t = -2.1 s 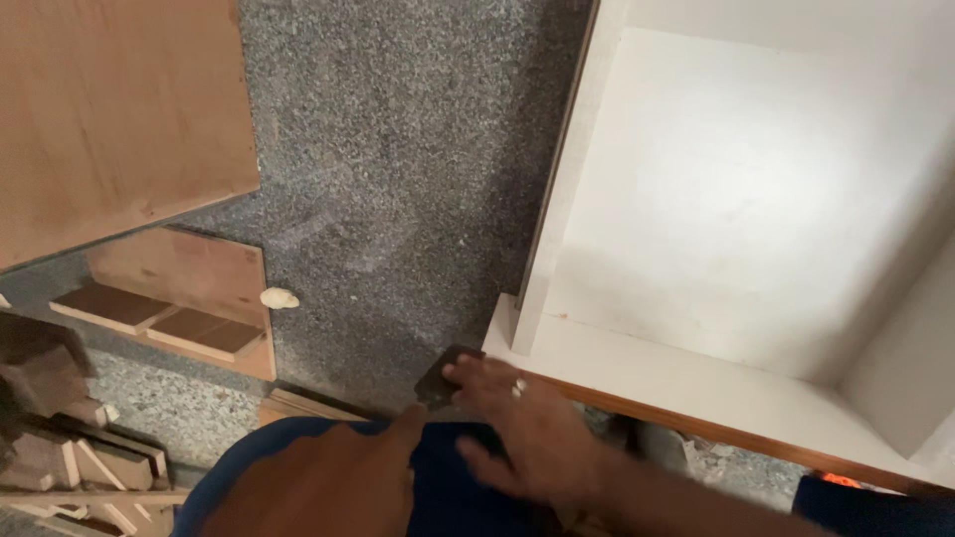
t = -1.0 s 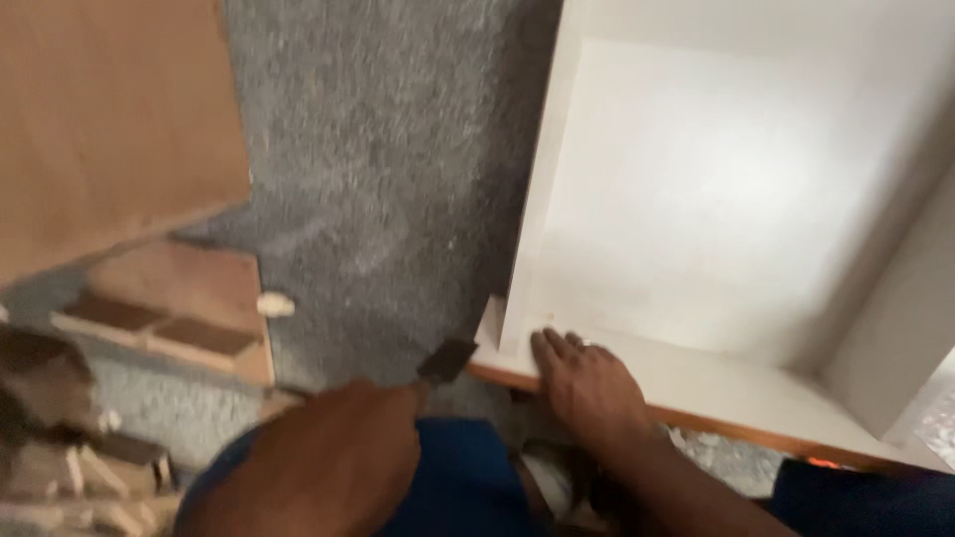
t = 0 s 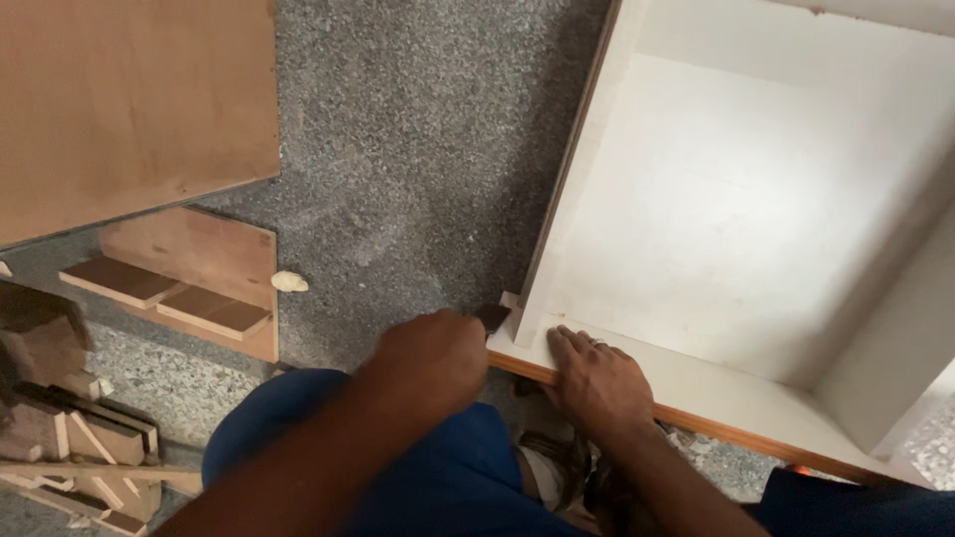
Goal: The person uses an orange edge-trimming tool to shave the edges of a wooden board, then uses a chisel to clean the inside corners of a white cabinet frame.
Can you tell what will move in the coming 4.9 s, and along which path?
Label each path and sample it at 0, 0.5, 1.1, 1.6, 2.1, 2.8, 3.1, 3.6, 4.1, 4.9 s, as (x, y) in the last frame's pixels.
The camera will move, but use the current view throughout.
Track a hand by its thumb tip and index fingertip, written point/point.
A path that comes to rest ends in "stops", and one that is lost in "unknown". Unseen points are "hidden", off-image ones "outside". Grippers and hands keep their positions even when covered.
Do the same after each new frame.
chisel with blue handle: (480, 325) (492, 311) (488, 242) (863, 386) outside outside outside outside outside outside
left hand: (469, 357)/(461, 358) (495, 339)/(487, 353) (493, 298)/(457, 253) (824, 456)/(831, 412) outside (933, 485)/outside (925, 488)/outside (925, 495)/outside (919, 499)/(952, 479) (916, 497)/outside
right hand: (542, 386)/(556, 331) (543, 392)/(555, 333) (566, 390)/(582, 346) (809, 447)/(759, 409) outside outside outside outside outside outside

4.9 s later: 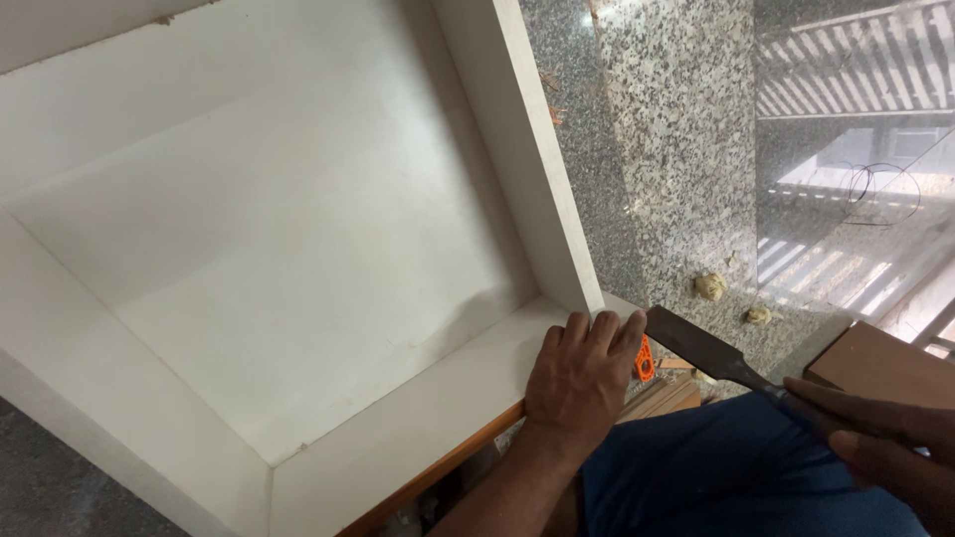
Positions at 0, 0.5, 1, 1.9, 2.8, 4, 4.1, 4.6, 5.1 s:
chisel with blue handle: (746, 374) (738, 378) (725, 367) (737, 341) (660, 363) (605, 423) stops
white drawer-like cabinet frame: (269, 231) (269, 231) (269, 231) (264, 240) (241, 216) stops
left hand: (618, 352)/(636, 309) (618, 353)/(629, 309) (613, 355)/(618, 313) (589, 355)/(591, 328) (572, 422)/(555, 409) (629, 439)/(632, 432) (631, 450)/(632, 439) (621, 470)/(619, 456) (612, 459)/(612, 451)
right hand: (837, 436)/(816, 397) (829, 437)/(802, 397) (810, 416)/(789, 385) (803, 379)/(787, 358) (720, 442)/(696, 406) (580, 357)/(570, 380) (578, 354)/(566, 375) (593, 355)/(566, 373) (587, 342)/(559, 364)

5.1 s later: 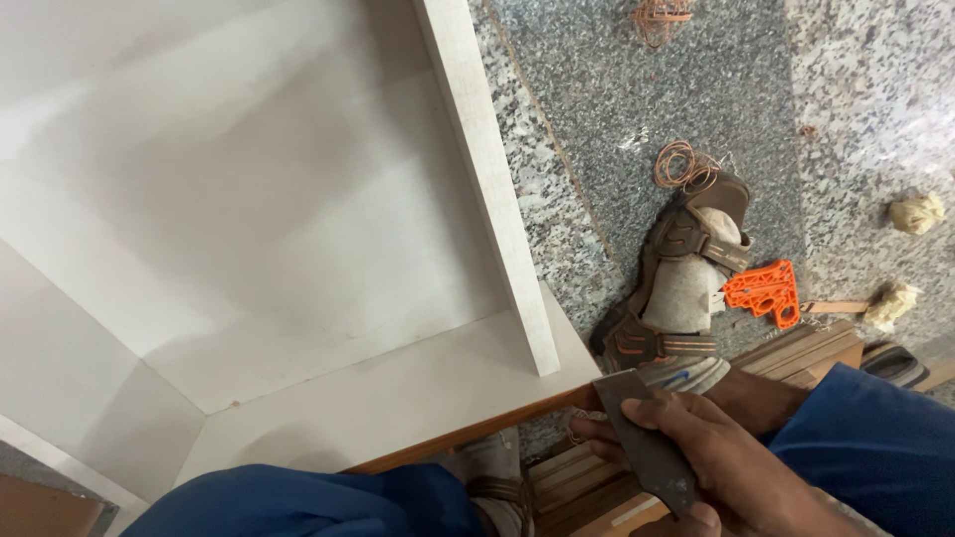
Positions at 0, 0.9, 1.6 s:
chisel with blue handle: (667, 474) (660, 480) (651, 445)
left hand: (685, 488)/(688, 475) (682, 469)/(701, 484) (662, 439)/(698, 476)
right hand: (633, 398)/(599, 409) (630, 408)/(620, 428) (611, 375)/(608, 404)

